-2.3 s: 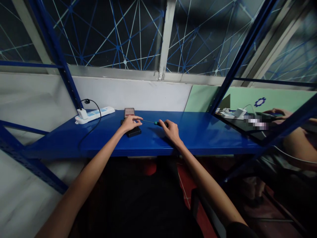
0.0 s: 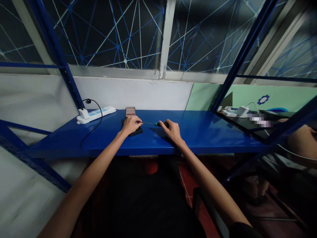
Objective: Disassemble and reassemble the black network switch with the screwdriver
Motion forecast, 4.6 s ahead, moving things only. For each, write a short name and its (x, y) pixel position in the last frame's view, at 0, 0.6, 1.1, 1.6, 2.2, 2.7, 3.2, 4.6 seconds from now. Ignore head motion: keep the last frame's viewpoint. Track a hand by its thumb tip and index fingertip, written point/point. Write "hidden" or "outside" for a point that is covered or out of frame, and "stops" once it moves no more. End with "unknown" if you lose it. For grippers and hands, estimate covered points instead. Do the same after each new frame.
left hand: (142, 123)/(142, 124) (141, 122)/(142, 122) (137, 117)/(135, 126) (137, 118)/(136, 126) (139, 117)/(137, 125) (136, 117)/(137, 125) (143, 120)/(142, 126) (142, 119)/(142, 126)
right hand: (160, 122)/(164, 128) (165, 122)/(168, 129) (162, 126)/(166, 133) (160, 126)/(164, 132) (160, 127)/(163, 132) (161, 128)/(164, 132) (161, 128)/(164, 128) (159, 131)/(163, 129)

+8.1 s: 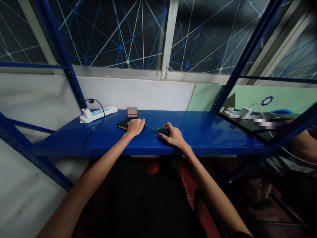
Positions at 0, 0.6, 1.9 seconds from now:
right hand: (159, 132)/(163, 129) (159, 133)/(163, 130) (159, 130)/(165, 135)

